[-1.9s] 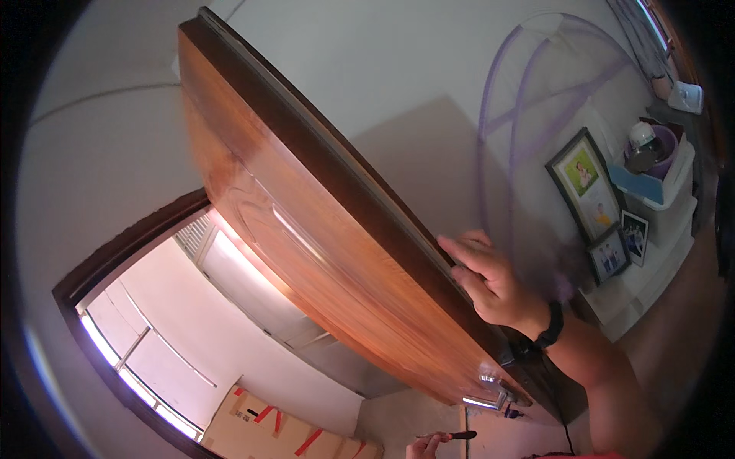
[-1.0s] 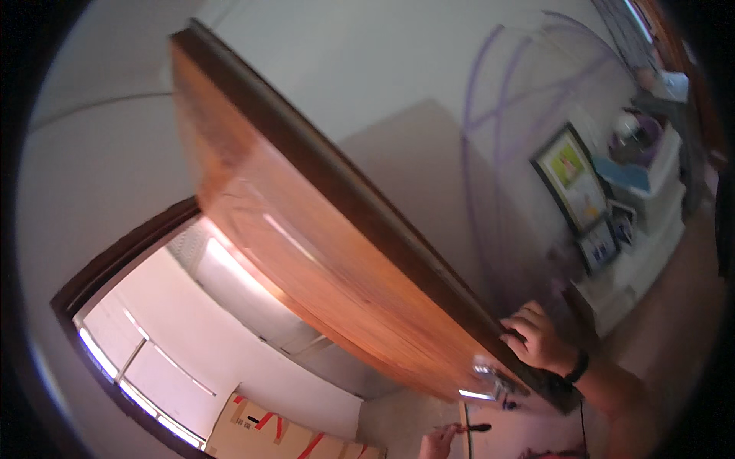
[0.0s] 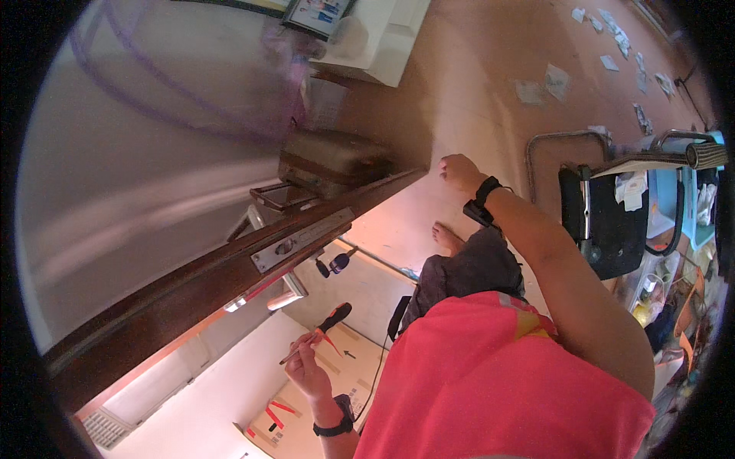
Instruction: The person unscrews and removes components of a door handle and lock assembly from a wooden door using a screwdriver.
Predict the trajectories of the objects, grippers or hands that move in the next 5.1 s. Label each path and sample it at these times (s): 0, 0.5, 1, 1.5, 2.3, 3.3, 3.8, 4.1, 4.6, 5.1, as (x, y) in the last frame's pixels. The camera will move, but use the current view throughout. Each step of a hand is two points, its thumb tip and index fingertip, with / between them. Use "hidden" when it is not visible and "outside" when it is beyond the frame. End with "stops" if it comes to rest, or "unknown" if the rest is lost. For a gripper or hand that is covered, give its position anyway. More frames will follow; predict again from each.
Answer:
screwdriver with black and orange handle: (319, 332) (325, 331) (343, 347) (343, 354) (339, 353) (340, 346) (341, 352) stops
wooden door: (241, 275) (241, 275) (222, 287) (219, 273) (234, 269) (215, 281) (219, 279) (236, 282) stops
left hand: (302, 343)/(317, 340) (311, 346)/(322, 339) (334, 361)/(343, 352) (334, 369)/(340, 359) (328, 368)/(334, 358) (330, 361)/(335, 350) (331, 366)/(336, 356) (331, 369)/(338, 359) stops
right hand: (439, 175)/(439, 174) (390, 207)/(387, 185) (325, 278)/(293, 255) (290, 264)/(278, 262) (292, 260)/(287, 259) (284, 261)/(285, 257) (285, 264)/(291, 262) (332, 203)/(342, 196) (370, 226)/(366, 199) (352, 226)/(352, 217)

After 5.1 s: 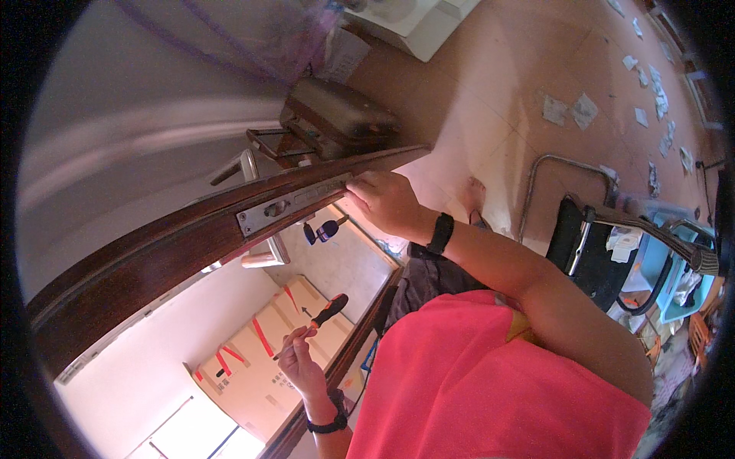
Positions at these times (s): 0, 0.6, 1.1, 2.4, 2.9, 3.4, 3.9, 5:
screwdriver with black and orange handle: (314, 325) (315, 325) (323, 334) (366, 249) (350, 203) (317, 189) (370, 198) (350, 215)
wooden door: (218, 235) (213, 233) (154, 242) (174, 258) (174, 258) (172, 248) (183, 242) (186, 236)
left hand: (295, 338)/(309, 332) (300, 338)/(309, 329) (314, 345)/(321, 337) (361, 268)/(349, 257) (283, 243)/(253, 242) (289, 228)/(282, 223) (292, 235)/(279, 226) (315, 210)/(286, 219)
right hand: (351, 198)/(354, 188) (352, 198)/(360, 195) (346, 215)/(329, 197) (385, 276)/(373, 248) (307, 217)/(319, 189) (275, 189)/(280, 178) (332, 194)/(341, 188) (350, 229)/(348, 206)

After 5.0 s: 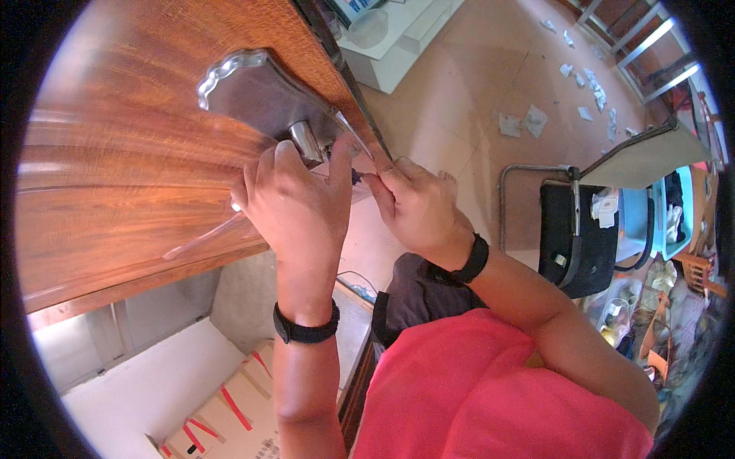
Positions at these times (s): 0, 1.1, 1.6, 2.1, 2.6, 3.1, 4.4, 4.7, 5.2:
screwdriver with black and orange handle: (377, 163) (371, 160) (355, 144) (363, 156) (363, 155) (388, 114) (429, 134) (491, 147) (498, 173)
left hand: (341, 147)/(300, 162) (348, 134)/(296, 164) (341, 121)/(299, 170) (349, 133)/(298, 169) (350, 140)/(297, 166) (344, 191)/(280, 170) (327, 236)/(321, 243) (341, 211)/(336, 201) (350, 138)/(342, 142)
right hand: (374, 183)/(375, 150) (370, 183)/(369, 152) (359, 169)/(350, 128) (361, 180)/(360, 149) (365, 179)/(364, 147) (359, 134)/(374, 116) (419, 145)/(414, 124) (482, 162)/(481, 142) (494, 191)/(491, 167)

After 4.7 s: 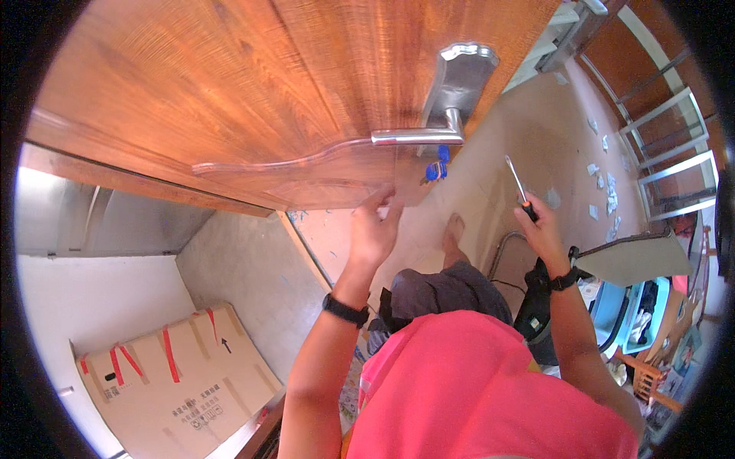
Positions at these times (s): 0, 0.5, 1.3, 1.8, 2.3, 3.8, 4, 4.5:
screwdriver with black and orange handle: (525, 202) (523, 224) (514, 207) (475, 205) hidden (300, 378) (273, 403) (238, 405)
wooden door: (287, 86) (287, 86) (273, 48) outside (146, 7) (253, 88) stops
left hand: (397, 202)/(393, 192) (427, 147)/(415, 147) (432, 144)/(428, 151) (410, 160)/(418, 161) (385, 165)/(387, 164) (350, 413)/(346, 409) (352, 426)/(349, 423) (346, 426)/(344, 424)
right hand: (514, 211)/(519, 195) (515, 237)/(519, 218) (511, 220)/(515, 215) (483, 217)/(478, 203) (466, 191)/(452, 183) (317, 373)/(293, 375) (285, 397)/(267, 402) (241, 399)/(235, 406)

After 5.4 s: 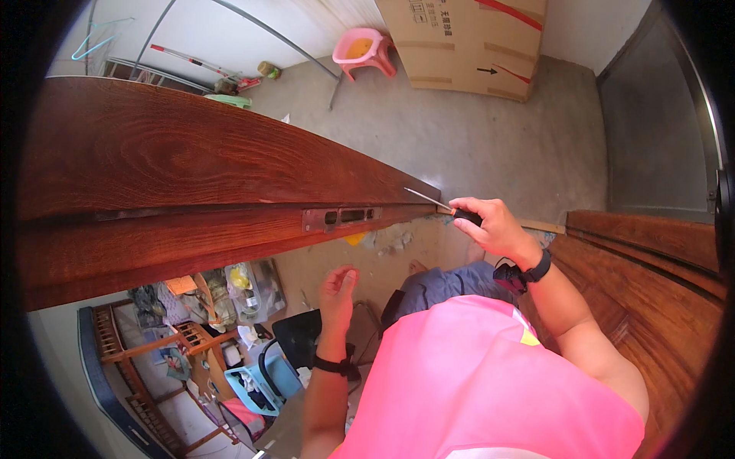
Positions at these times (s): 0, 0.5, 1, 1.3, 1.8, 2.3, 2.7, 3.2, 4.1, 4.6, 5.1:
screwdriver with black and orange handle: (452, 211) (442, 222) (417, 252) (393, 270) (375, 302) (456, 284) (456, 289) (459, 289) (477, 247) (455, 220) (442, 207)
left hand: (350, 273)/(352, 268) (354, 239)/(347, 236) (348, 238)/(346, 236) (337, 269)/(334, 263) (326, 294)/(326, 290) (315, 288)/(317, 286) (316, 281)/(318, 278) (315, 286)/(317, 282) (391, 256)/(390, 251) (402, 241)/(400, 233) (406, 234)/(407, 230)
right hand: (458, 223)/(453, 206) (448, 233)/(442, 215) (424, 263)/(419, 245) (398, 284)/(393, 264) (381, 316)/(379, 300) (451, 297)/(459, 280) (454, 304)/(462, 285) (454, 302)/(462, 285) (478, 253)/(479, 248) (462, 224)/(457, 218) (446, 212)/(444, 208)

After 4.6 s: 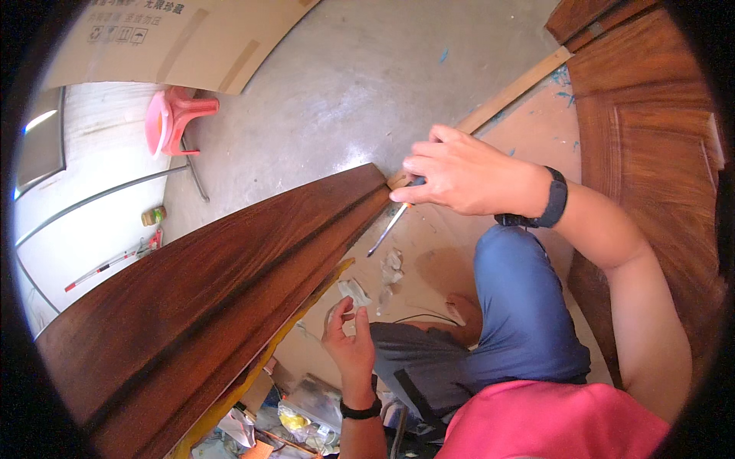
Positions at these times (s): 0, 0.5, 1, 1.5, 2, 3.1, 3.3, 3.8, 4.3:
screwdriver with black and orange handle: (405, 203) (357, 205) (390, 216) (376, 270) (373, 278) (379, 273) (387, 269) (380, 274) (390, 266)
left hand: (363, 311)/(351, 300) (359, 293)/(353, 288) (359, 290)/(353, 285) (340, 319)/(332, 316) (341, 319)/(333, 316) stops
right hand: (426, 195)/(405, 194) (374, 205)/(364, 203) (377, 207)/(380, 197) (369, 258)/(352, 254) (363, 262)/(361, 254) (370, 260)/(371, 254) (374, 259)/(372, 253) (369, 266)/(370, 255) (376, 259)/(370, 248)

